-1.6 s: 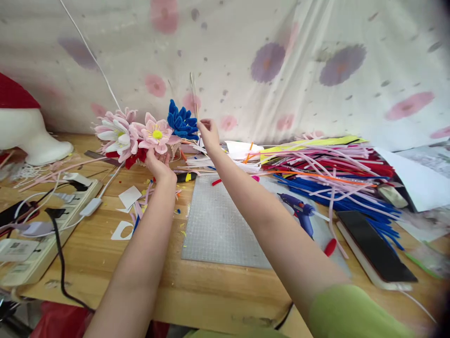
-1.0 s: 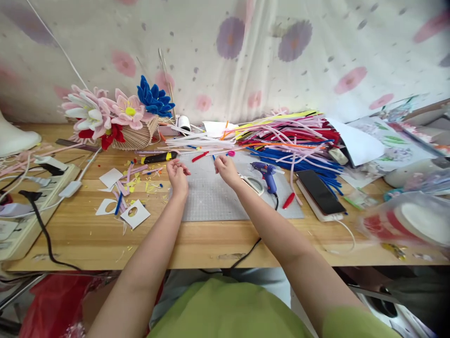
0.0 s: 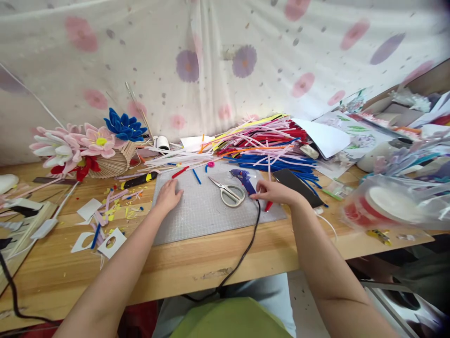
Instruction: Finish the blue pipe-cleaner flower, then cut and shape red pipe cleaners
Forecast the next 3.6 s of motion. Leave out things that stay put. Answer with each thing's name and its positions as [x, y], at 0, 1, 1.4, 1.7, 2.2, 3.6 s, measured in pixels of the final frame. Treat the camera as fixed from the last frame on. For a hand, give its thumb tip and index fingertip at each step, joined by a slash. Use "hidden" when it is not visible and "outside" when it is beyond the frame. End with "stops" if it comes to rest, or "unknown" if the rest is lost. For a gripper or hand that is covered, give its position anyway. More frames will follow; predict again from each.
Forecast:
left hand: [181, 190]/[179, 181] [201, 204]/[202, 190] [173, 195]/[174, 184] [207, 193]/[207, 181] [180, 193]/[182, 192] [178, 195]/[178, 189]
right hand: [248, 197]/[255, 194] [241, 180]/[246, 182] [241, 181]/[246, 181] [273, 187]/[269, 175] [303, 194]/[293, 182] [221, 197]/[223, 188]

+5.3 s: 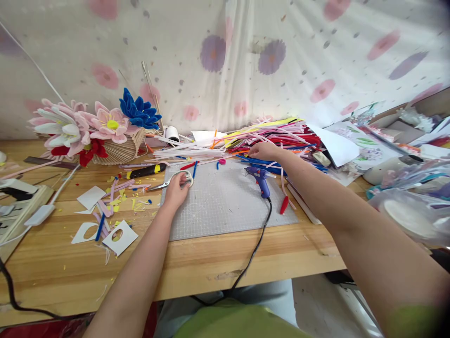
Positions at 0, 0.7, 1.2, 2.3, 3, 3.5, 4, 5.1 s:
long yellow strip: [262, 127] [262, 127] [260, 125] [210, 128] [193, 126] stops
bunch of pink pipe cleaners: [278, 138] [279, 136] [281, 133] [274, 128] [273, 127] [272, 128] [271, 128] [266, 126]
left hand: [188, 184]/[187, 173] [191, 169]/[192, 159] [226, 144]/[227, 136] [183, 141]/[173, 125] [196, 147]/[193, 136] [202, 163]/[204, 156] stops
right hand: [251, 156]/[248, 157] [257, 138]/[252, 135] [256, 148]/[251, 149] [253, 133]/[253, 130] [258, 139]/[256, 140] [254, 141]/[253, 144] [252, 138]/[252, 136] [267, 149]/[259, 136]

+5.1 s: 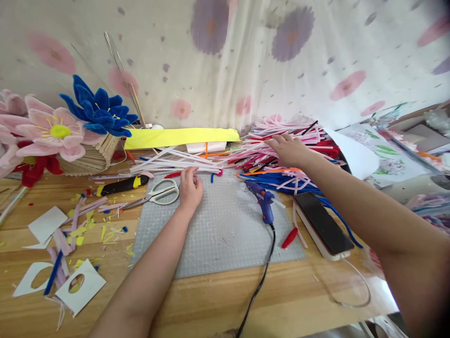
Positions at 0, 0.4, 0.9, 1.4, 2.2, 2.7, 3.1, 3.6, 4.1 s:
bunch of long red pipe cleaners: hidden hidden hidden hidden hidden hidden hidden [265, 139] [279, 143]
bunch of pink pipe cleaners: [278, 139] [274, 121] [287, 127] stops
left hand: [196, 180]/[199, 169] [197, 181]/[199, 170] [195, 181]/[199, 169] [196, 179]/[200, 171] [197, 176]/[199, 171] [210, 170]/[210, 162] [217, 171]/[222, 162] [239, 145]/[243, 133] [265, 146]/[263, 147]
right hand: [273, 161]/[263, 143] [275, 128]/[271, 120] [272, 154]/[268, 148] [267, 162]/[264, 159] [280, 133]/[279, 126] [281, 146]/[270, 141] [275, 145]/[270, 137] [279, 141]/[270, 131] [274, 151]/[268, 143]

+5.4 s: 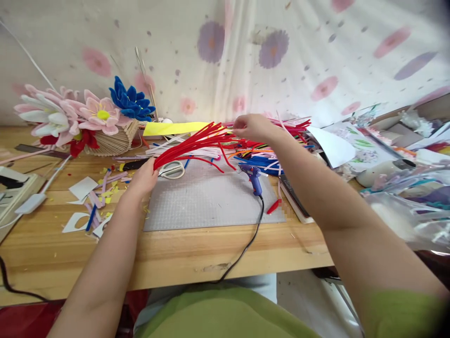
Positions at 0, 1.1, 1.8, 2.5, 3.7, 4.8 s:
bunch of long red pipe cleaners: [190, 146] [134, 146] [182, 165] [192, 170] [196, 162] [186, 189]
left hand: [157, 169]/[159, 162] [135, 180]/[138, 181] [185, 189]/[185, 189] [189, 194]/[185, 196] [193, 200]/[184, 204] [180, 184]/[177, 177]
right hand: [232, 133]/[234, 131] [211, 179]/[212, 176] [191, 179]/[192, 187] [194, 179]/[195, 186] [179, 174]/[185, 181] [211, 137]/[209, 154]

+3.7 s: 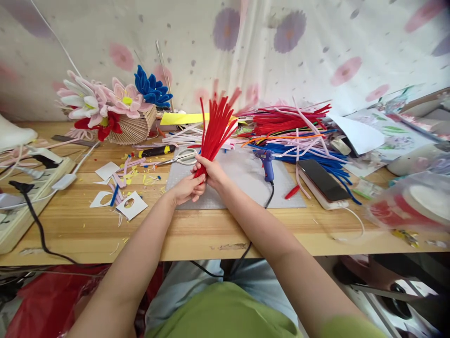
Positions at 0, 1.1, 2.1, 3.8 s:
blue hot glue gun: [266, 161] [266, 161] [266, 161] [286, 147]
bunch of long red pipe cleaners: [212, 139] [202, 170] [198, 174] [191, 159]
left hand: [210, 176]/[200, 183] [197, 161]/[193, 157] [204, 179]/[197, 174] [213, 168]/[216, 159]
right hand: [195, 151]/[201, 160] [227, 117]/[225, 133] [235, 158]/[237, 161] [273, 155]/[273, 154]

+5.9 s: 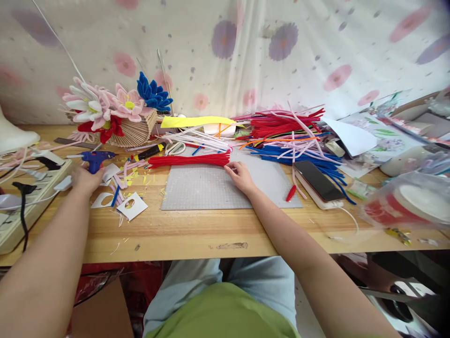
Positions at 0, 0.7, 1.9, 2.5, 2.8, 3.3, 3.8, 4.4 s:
bunch of long red pipe cleaners: [190, 161] [190, 161] [191, 164] [192, 159] [195, 162] [200, 156] stops
short red pipe-cleaner piece: hidden hidden [200, 124] [215, 182] [215, 183] [215, 183] [217, 183] [190, 177]
right hand: [225, 167]/[225, 169] [227, 157]/[222, 154] [198, 128]/[198, 125] [216, 179]/[214, 173] [225, 143]/[223, 149] [230, 125]/[226, 133] [226, 157]/[224, 157] [233, 158]/[230, 157]

